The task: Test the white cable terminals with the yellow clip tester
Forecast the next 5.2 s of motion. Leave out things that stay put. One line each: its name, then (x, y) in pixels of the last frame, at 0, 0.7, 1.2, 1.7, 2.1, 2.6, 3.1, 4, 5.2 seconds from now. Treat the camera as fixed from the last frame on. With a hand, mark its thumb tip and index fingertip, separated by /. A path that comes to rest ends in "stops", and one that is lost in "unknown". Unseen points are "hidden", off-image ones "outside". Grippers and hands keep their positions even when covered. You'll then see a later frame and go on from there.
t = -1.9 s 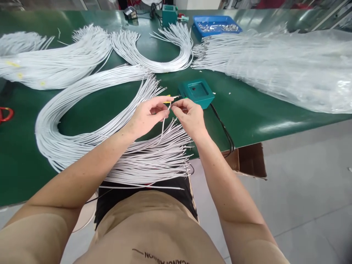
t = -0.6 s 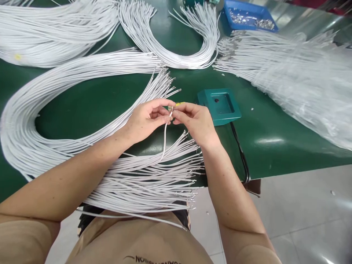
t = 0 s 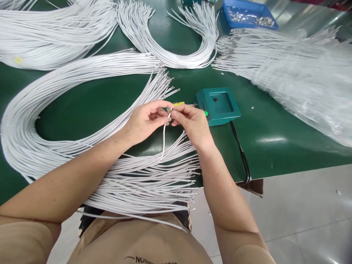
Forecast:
bunch of white cables: (153, 89) (153, 89) (153, 89) (153, 89) (153, 89) (153, 89) (144, 104) (151, 117) (149, 96)
white cable: (164, 133) (164, 128) (162, 128) (162, 129) (159, 127) (169, 125) hidden hidden hidden
left hand: (171, 121)/(174, 108) (168, 114)/(166, 103) (166, 114)/(165, 104) (167, 115)/(165, 105) (163, 112)/(162, 101) (165, 112)/(164, 98) (145, 126)/(135, 94) (168, 120)/(166, 122) (167, 100)/(161, 97)
right hand: (168, 110)/(169, 113) (183, 108)/(181, 108) (184, 104)/(179, 105) (199, 96)/(201, 84) (197, 94)/(198, 84) (157, 146)/(157, 153) (160, 181)/(155, 181) (171, 180)/(169, 180) (165, 85)/(167, 89)

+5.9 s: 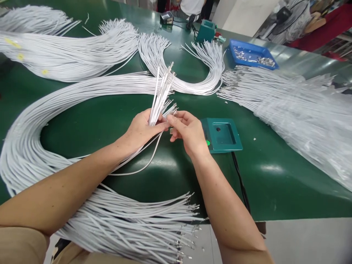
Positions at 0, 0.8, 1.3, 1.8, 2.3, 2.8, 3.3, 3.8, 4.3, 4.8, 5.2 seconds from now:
bunch of white cables: (154, 117) (155, 119) (154, 119) (153, 119) (154, 120) (158, 121) (160, 124) stops
white cable: (157, 144) (158, 146) (158, 146) (158, 145) (159, 145) (162, 146) (165, 149) stops
left hand: (170, 123)/(164, 122) (169, 125)/(164, 124) (170, 125)/(164, 125) (168, 126)/(163, 124) (170, 127)/(163, 124) (172, 129)/(172, 117) (175, 133)/(174, 121) stops
right hand: (168, 113)/(172, 117) (171, 116)/(170, 116) (172, 116)/(170, 116) (169, 121)/(172, 125) (172, 120)/(173, 122) (174, 120)/(169, 126) (196, 129)/(188, 127) (188, 129)/(184, 130) (179, 119)/(172, 125) (178, 126)/(175, 130) (176, 125)/(172, 130)

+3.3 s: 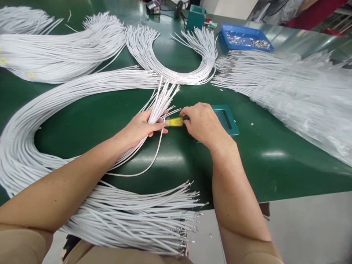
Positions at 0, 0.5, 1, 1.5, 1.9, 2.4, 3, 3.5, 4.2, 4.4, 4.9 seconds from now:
bunch of white cables: (154, 117) (153, 117) (152, 117) (151, 117) (152, 117) (154, 119) (155, 121) (149, 117) (148, 111) (145, 111) (148, 114)
white cable: (160, 141) (160, 141) (159, 142) (158, 141) (159, 143) (159, 144) (160, 145) (158, 150) (183, 184) stops
white cable: hidden hidden hidden hidden hidden hidden hidden hidden (163, 123) (152, 136) (155, 141)
left hand: (169, 125)/(168, 113) (168, 123)/(165, 113) (167, 125)/(167, 112) (166, 124)/(166, 114) (167, 125)/(166, 113) (168, 127)/(164, 117) (168, 132)/(164, 122) (164, 127)/(159, 122) (163, 114)/(160, 113) (161, 115)/(153, 112) (163, 122)/(156, 116)
right hand: (191, 118)/(183, 118) (183, 119)/(179, 120) (172, 109)/(166, 117) (171, 117)/(169, 121) (170, 116)/(167, 121) (184, 122)/(180, 123) (182, 108)/(179, 110) (144, 160)/(151, 162) (158, 113)/(166, 122) (147, 129)/(155, 136) (158, 113)/(162, 118)

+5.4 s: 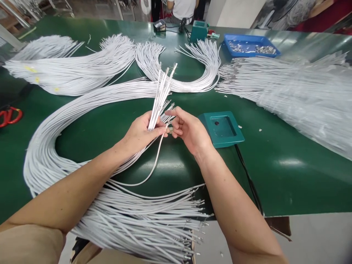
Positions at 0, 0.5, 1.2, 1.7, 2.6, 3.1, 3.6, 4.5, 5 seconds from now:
bunch of white cables: (153, 122) (152, 121) (154, 123) (154, 121) (160, 127) (155, 124) (155, 123) (152, 123) (151, 121)
white cable: (159, 147) (160, 145) (158, 146) (158, 147) (164, 149) (158, 153) (174, 193) (182, 186) (182, 186)
left hand: (168, 129)/(161, 123) (167, 127)/(161, 124) (165, 128)/(169, 117) (169, 130)/(169, 121) (170, 137)/(169, 128) (165, 135)/(165, 124) (167, 125)/(166, 123) (168, 129)/(160, 127) (168, 127)/(159, 125)
right hand: (174, 107)/(168, 117) (170, 112)/(169, 125) (169, 124)/(172, 128) (172, 122)/(169, 128) (188, 127)/(185, 130) (156, 145)/(154, 148) (149, 186)/(160, 190) (162, 117)/(171, 121) (167, 119)/(173, 127)

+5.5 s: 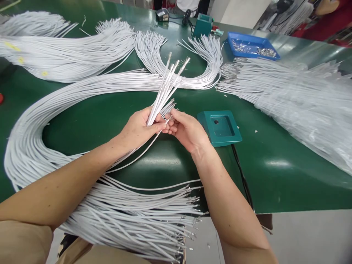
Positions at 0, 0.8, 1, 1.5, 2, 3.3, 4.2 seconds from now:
bunch of white cables: (152, 117) (153, 117) (155, 117) (158, 123) (159, 124) (156, 120) (151, 117)
white cable: (153, 141) (155, 140) (156, 144) (160, 146) (159, 147) (172, 164) (172, 164)
white cable: hidden hidden hidden hidden hidden (170, 125) (160, 139)
left hand: (167, 125)/(162, 123) (167, 124)/(167, 117) (168, 127)/(168, 115) (168, 132)/(169, 122) (167, 133)/(168, 125) (171, 131)/(165, 127) (169, 125)/(159, 121)
right hand: (171, 106)/(170, 121) (170, 117)/(167, 122) (182, 124)/(181, 122) (184, 124)/(181, 125) (182, 119)/(180, 119) (176, 105)/(180, 116) (167, 116)/(173, 123)

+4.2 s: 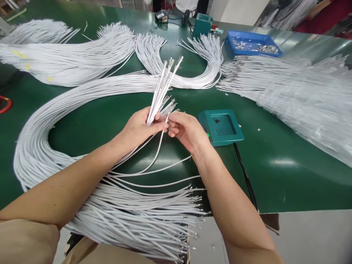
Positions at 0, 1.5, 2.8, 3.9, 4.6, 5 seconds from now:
bunch of white cables: (151, 117) (155, 119) (159, 123) (158, 119) (153, 117) (152, 117)
white cable: (161, 139) (160, 142) (164, 146) (181, 174) stops
white cable: hidden hidden hidden (177, 111) (163, 143) (159, 141)
left hand: (170, 125)/(159, 121) (168, 127)/(170, 115) (168, 133)/(168, 124) (170, 127)/(166, 124) (170, 125)/(159, 123) (167, 124)/(159, 122)
right hand: (168, 116)/(174, 123) (167, 115)/(166, 120) (181, 121)/(182, 121) (176, 106)/(179, 116) (165, 112)/(167, 121) (168, 112)/(169, 117)

